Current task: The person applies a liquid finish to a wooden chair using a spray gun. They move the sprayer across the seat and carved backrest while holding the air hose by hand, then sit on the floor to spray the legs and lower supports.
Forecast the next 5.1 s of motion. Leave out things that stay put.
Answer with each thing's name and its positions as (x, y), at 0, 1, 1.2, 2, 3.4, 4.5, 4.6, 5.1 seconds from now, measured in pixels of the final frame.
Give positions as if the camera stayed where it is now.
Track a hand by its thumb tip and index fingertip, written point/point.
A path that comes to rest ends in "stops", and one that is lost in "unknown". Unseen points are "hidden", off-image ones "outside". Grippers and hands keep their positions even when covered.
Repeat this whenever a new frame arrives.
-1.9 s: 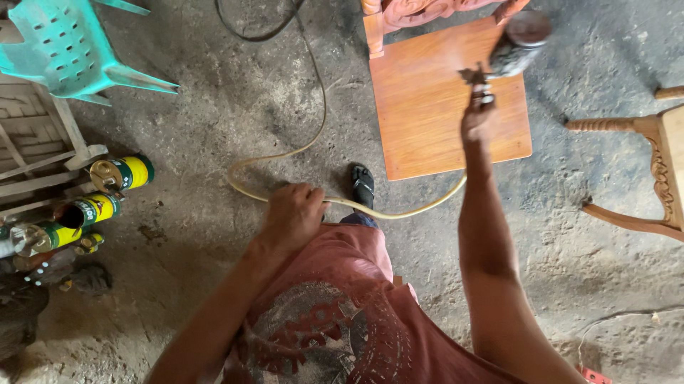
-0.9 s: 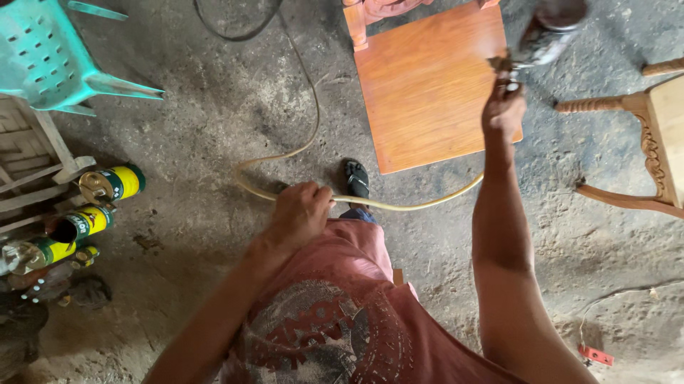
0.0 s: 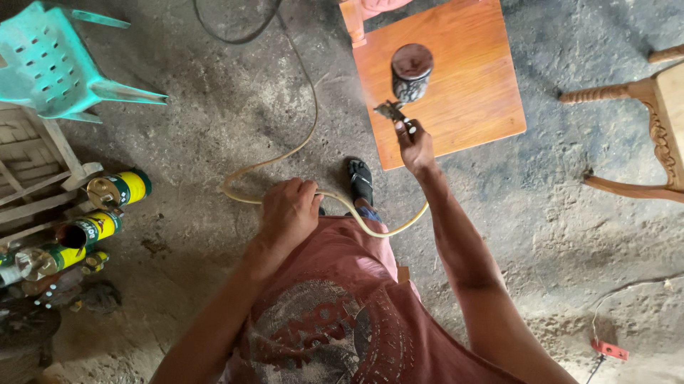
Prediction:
spray gun with paint cup: (404, 94) (485, 96) (433, 114) (546, 106) (554, 119) (545, 140) (567, 146) (462, 112)
long yellowish air hose: (323, 193) (330, 192) (333, 194) (340, 205) (349, 213) (365, 229) (364, 228) (312, 221)
left hand: (322, 195)/(313, 192) (331, 196)/(324, 194) (336, 198)/(328, 194) (336, 211)/(332, 209) (355, 216)/(347, 214) (374, 236)/(367, 232) (372, 236)/(365, 233) (313, 226)/(303, 226)
right hand: (401, 121)/(403, 128) (464, 119)/(466, 126) (425, 140)/(430, 147) (510, 122)/(517, 130) (526, 133)/(529, 145) (516, 159)/(518, 167) (531, 160)/(534, 169) (436, 147)/(441, 138)

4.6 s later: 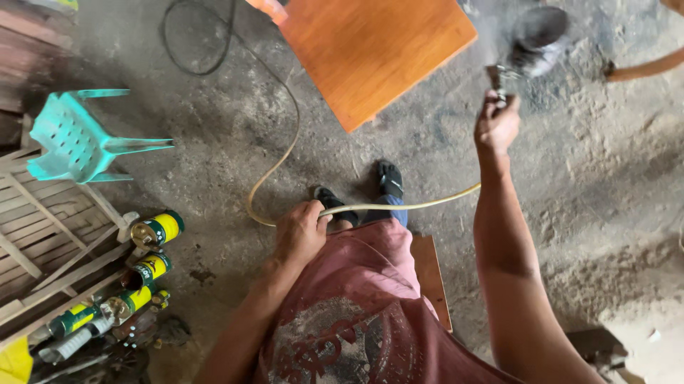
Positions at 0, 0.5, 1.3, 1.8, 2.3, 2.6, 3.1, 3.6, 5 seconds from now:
spray gun with paint cup: (522, 62) (385, 65) (201, 21) outside (242, 37) (271, 0) outside outside outside
long yellowish air hose: (327, 211) (269, 218) (243, 221) (175, 260) (235, 220) (237, 210) (254, 191) (225, 198) (257, 195)
left hand: (329, 215)/(320, 215) (268, 222)/(258, 224) (243, 228)/(234, 231) (203, 246)/(195, 252) (219, 231)/(209, 236) (218, 221)/(210, 226) (231, 204)/(223, 208) (205, 210)/(200, 216) (245, 205)/(236, 207)
right hand: (487, 90)/(497, 99) (372, 109)/(379, 98) (234, 72)/(245, 54) (63, 61)/(88, 2) (267, 83)/(280, 77) (280, 53)/(296, 54) outside outside outside

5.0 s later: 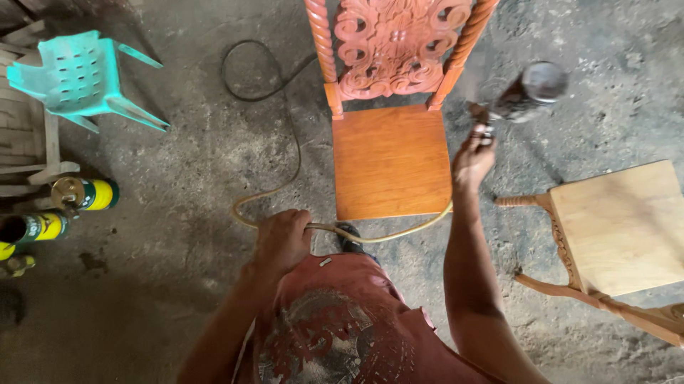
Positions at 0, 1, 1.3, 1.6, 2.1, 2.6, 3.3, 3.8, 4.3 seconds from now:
spray gun with paint cup: (509, 107) (514, 89) (464, 76) (416, 72) (551, 60) (425, 54) (521, 27) (507, 11) (502, 29)
long yellowish air hose: (314, 226) (305, 220) (298, 217) (299, 216) (301, 214) (298, 213) (300, 212) (298, 209) (282, 203)
left hand: (312, 229)/(304, 226) (302, 223)/(294, 222) (297, 221)/(291, 221) (297, 220)/(290, 219) (299, 216)/(293, 216) (296, 215)/(288, 216) (297, 210)/(291, 211) (298, 212)/(290, 210) (285, 204)/(279, 198)
right hand: (482, 126)/(475, 132) (475, 114)/(478, 123) (437, 115)/(438, 119) (393, 120)/(401, 118) (497, 90)/(495, 98) (401, 107)/(410, 106) (486, 74)/(485, 80) (479, 64)/(481, 65) (470, 81)/(472, 79)

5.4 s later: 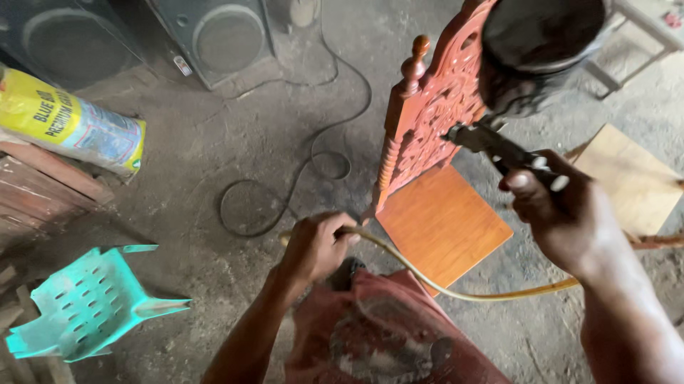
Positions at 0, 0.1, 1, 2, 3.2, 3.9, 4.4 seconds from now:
spray gun with paint cup: (515, 105) (537, 105) (629, 112) hidden outside (413, 338) (390, 354)
long yellowish air hose: (359, 231) (350, 226) (320, 211) (397, 225) (261, 322) (317, 313) (303, 343)
left hand: (355, 235)/(351, 229) (348, 231)/(343, 223) (318, 216)/(317, 209) (390, 229)/(393, 220) (241, 312)/(251, 292) (322, 339)/(334, 322) (332, 368)/(339, 355)
right hand: (511, 174)/(513, 171) (516, 184)/(513, 182) (655, 58)/(631, 81) outside/(607, 15) outside (387, 347)/(391, 336) (361, 360)/(365, 351)

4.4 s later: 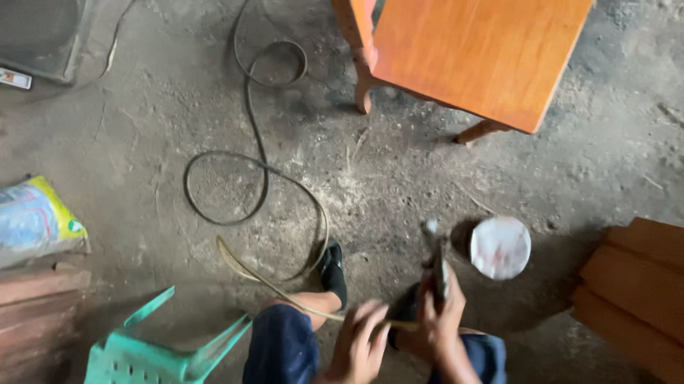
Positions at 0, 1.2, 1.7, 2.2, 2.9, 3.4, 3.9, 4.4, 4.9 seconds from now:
spray gun with paint cup: (468, 247) (505, 203) (512, 179) (462, 152) (491, 125) (487, 166) (413, 158) (442, 141) (441, 133)
long yellowish air hose: (326, 315) (401, 283) (369, 255) (388, 239) (386, 229) (389, 232) (364, 178) (351, 177) (344, 184)
left hand: (385, 327)/(383, 306) (389, 285)/(391, 246) (354, 243)/(352, 241) (384, 224)/(377, 226) (383, 218)/(377, 218) (379, 211)/(376, 214) (389, 216)/(388, 215) (370, 215)/(368, 220) (364, 216)/(366, 220)
right hand: (429, 281)/(430, 264) (475, 227)/(465, 222) (491, 214)/(477, 208) (446, 193)/(459, 183) (474, 168)/(483, 170) (457, 206)/(469, 183) (407, 183)/(419, 174) (429, 161)/(416, 170) (443, 147)/(422, 149)

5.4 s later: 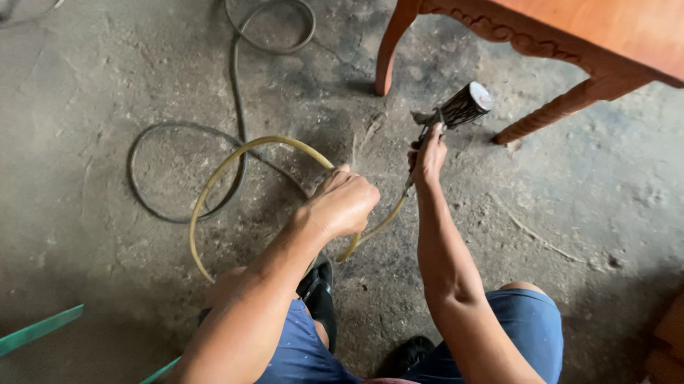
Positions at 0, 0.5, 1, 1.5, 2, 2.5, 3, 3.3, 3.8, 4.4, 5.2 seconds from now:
spray gun with paint cup: (447, 115) (426, 130) (548, 198) (464, 149) (519, 137) (498, 114) (488, 152) (608, 233) (543, 194) outside (603, 161)
long yellowish air hose: (327, 164) (332, 161) (328, 157) (328, 158) (332, 160) (350, 164) (348, 161) (348, 171) (332, 158) (363, 240) (345, 189)
left hand: (353, 208)/(355, 213) (355, 202)/(359, 207) (356, 207)/(361, 212) (354, 204)/(357, 210) (357, 206)/(365, 209) (373, 215)/(383, 218) (372, 221)/(378, 218) (365, 222)/(377, 220) (358, 226)/(367, 220) (355, 233)/(362, 221) outside
right hand: (441, 124)/(425, 140) (399, 166)/(412, 154) (490, 213)/(495, 210) (431, 174)/(441, 167) (467, 175)/(476, 168) (454, 147)/(484, 157) (453, 181)/(459, 188) (585, 267)/(547, 231) (545, 206)/(503, 197) outside/(616, 188) (566, 193)/(521, 188)

